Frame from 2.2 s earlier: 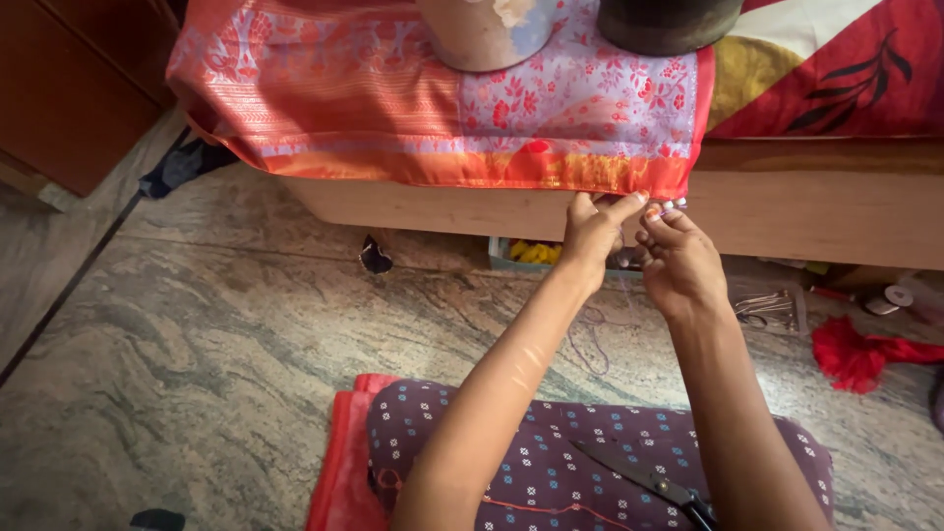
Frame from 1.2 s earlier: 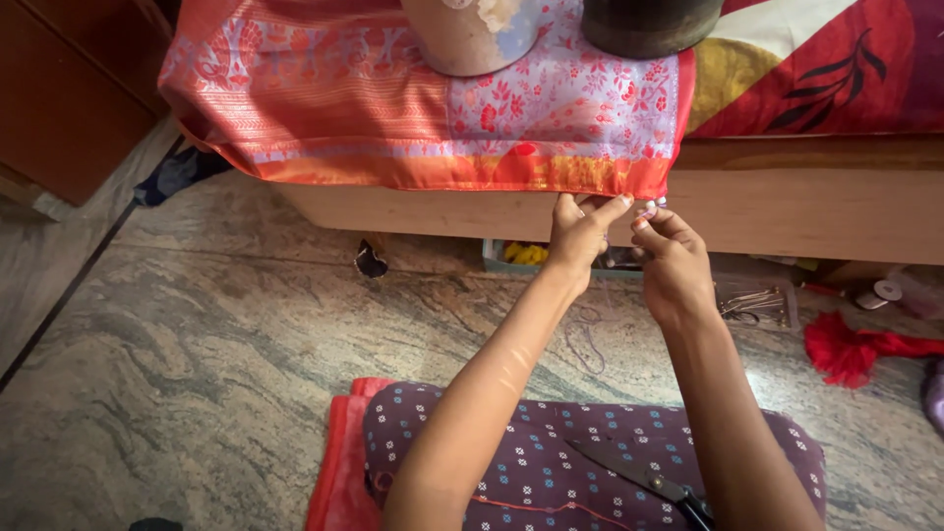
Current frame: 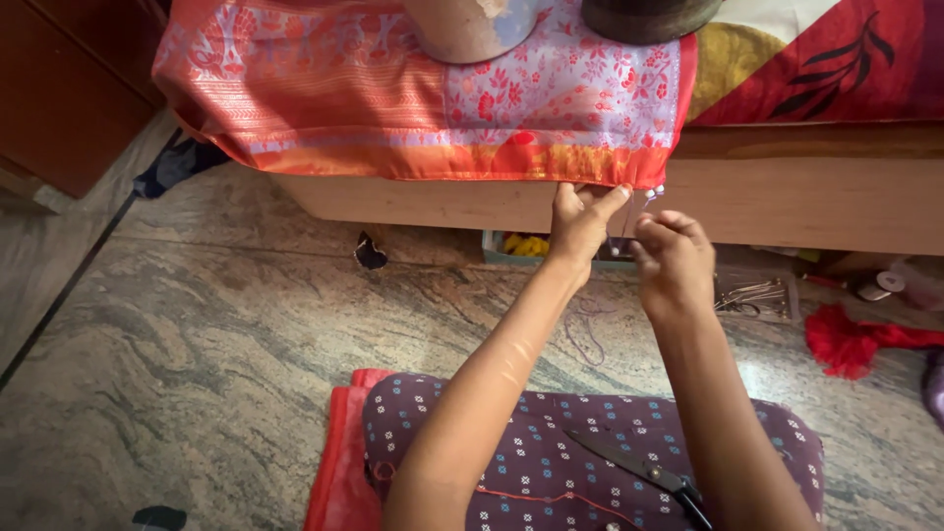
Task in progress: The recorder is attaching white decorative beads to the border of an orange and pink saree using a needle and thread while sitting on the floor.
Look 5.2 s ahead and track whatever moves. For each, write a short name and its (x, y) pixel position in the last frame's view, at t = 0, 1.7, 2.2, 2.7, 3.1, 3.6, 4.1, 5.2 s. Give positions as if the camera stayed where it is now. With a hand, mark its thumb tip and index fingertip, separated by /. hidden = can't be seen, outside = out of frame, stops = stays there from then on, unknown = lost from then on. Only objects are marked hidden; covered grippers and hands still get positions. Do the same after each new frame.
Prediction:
white bead: (615, 251) (647, 197) (648, 198) (645, 190) (639, 193) (642, 190) (644, 188) (630, 191)
needle with purple thread: (631, 218) (699, 254) (709, 262) (696, 262) (655, 210) (690, 210) (737, 238) (734, 252)
left hand: (625, 188)/(602, 163) (646, 210)/(654, 204) (646, 212)/(654, 205) (644, 204)/(652, 197) (637, 205)/(646, 202) (642, 203)/(651, 199) (643, 201)/(650, 196) (624, 199)/(626, 200)
right hand: (649, 218)/(661, 211) (894, 448)/(899, 466) unknown

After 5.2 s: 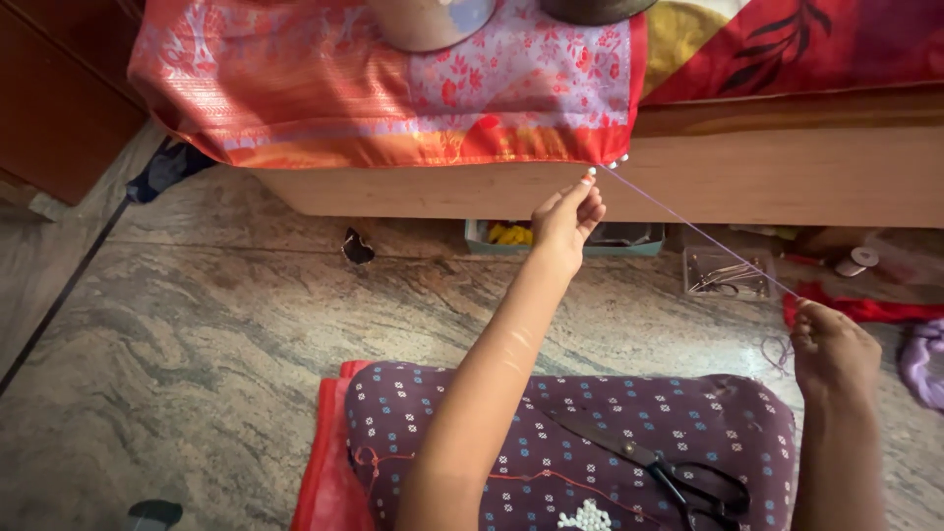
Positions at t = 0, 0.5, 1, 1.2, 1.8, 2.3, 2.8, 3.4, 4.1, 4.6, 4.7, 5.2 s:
white bead: (592, 173) (571, 182) (556, 235) (560, 232) (555, 237) (568, 250) (589, 231) (590, 226) (593, 211) (595, 201) (592, 174) (598, 166)
needle with purple thread: (693, 229) (632, 232) (599, 189) (577, 199) (572, 204) (577, 213) (635, 263) (600, 233) (604, 248) (599, 240) (595, 239) (606, 217)
left hand: (586, 181)/(588, 182) (566, 192)/(564, 192) (554, 241)/(555, 230) (557, 236)/(563, 221) (553, 244)/(555, 235) (560, 250)/(559, 247) (569, 241)/(570, 239) (569, 238)/(568, 239) (571, 241)/(563, 243) (565, 216)/(563, 220) (572, 209)/(574, 213) (595, 181)/(595, 188)
right hand: (807, 305)/(808, 302) (798, 291)/(805, 281) (631, 222)/(628, 211) (594, 216)/(587, 210) (586, 227)/(579, 222) (585, 267)/(580, 255) (801, 380)/(804, 381) (618, 247)/(619, 239) (756, 314)/(774, 296) (610, 287)/(601, 280) (610, 312)/(600, 310) (629, 277)/(621, 272)

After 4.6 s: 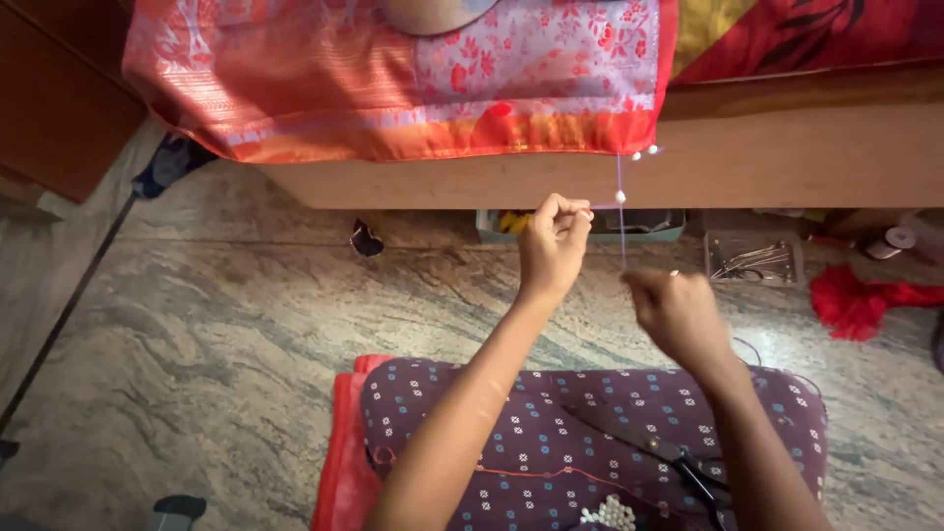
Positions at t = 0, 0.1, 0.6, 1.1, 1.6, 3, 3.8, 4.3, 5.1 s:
white bead: (619, 196) (616, 166) (621, 157) (632, 153) (626, 152) hidden (622, 157) stops
needle with purple thread: (622, 236) (618, 234) (629, 211) (627, 173) (627, 180) (641, 162) (616, 179) (624, 183) (621, 168)
left hand: (586, 211)/(583, 216) (592, 203)/(594, 207) (617, 172)/(616, 179) (614, 176)/(623, 183) (619, 145)/(619, 172) (637, 151)/(641, 153) (597, 179)/(589, 184) (614, 169)/(612, 175) (611, 166)/(613, 176)
right hand: (635, 286)/(625, 278) (635, 311)/(624, 309) (655, 274)/(645, 269) (643, 171)/(643, 165) (648, 184)/(635, 180) (656, 162)/(651, 148) (649, 179)/(635, 180) (649, 172)/(638, 174) (647, 175)/(645, 171)

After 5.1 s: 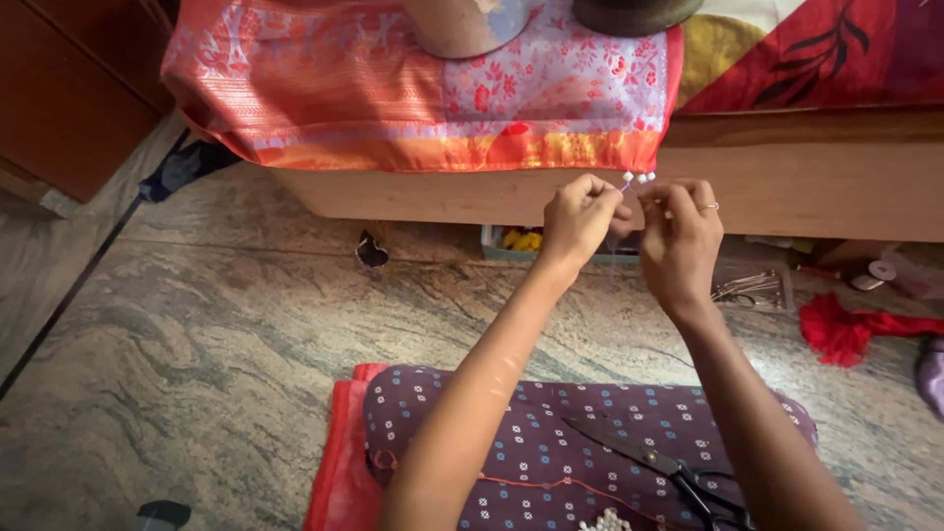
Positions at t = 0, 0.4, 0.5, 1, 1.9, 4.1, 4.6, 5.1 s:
needle with purple thread: (625, 192) (626, 202) (629, 196) (646, 185) (621, 194) (598, 284) (601, 283) (590, 243)
left hand: (616, 189)/(617, 199) (630, 137)/(627, 193) (634, 146)/(623, 192) (640, 177)/(641, 172) (624, 189)/(622, 180) (600, 211)/(597, 221) (589, 198)/(585, 204) (586, 188)/(590, 177)
right hand: (650, 199)/(649, 195) (638, 219)/(625, 198) (647, 211)/(632, 194) (656, 173)/(652, 177) (637, 198)/(642, 193) unknown

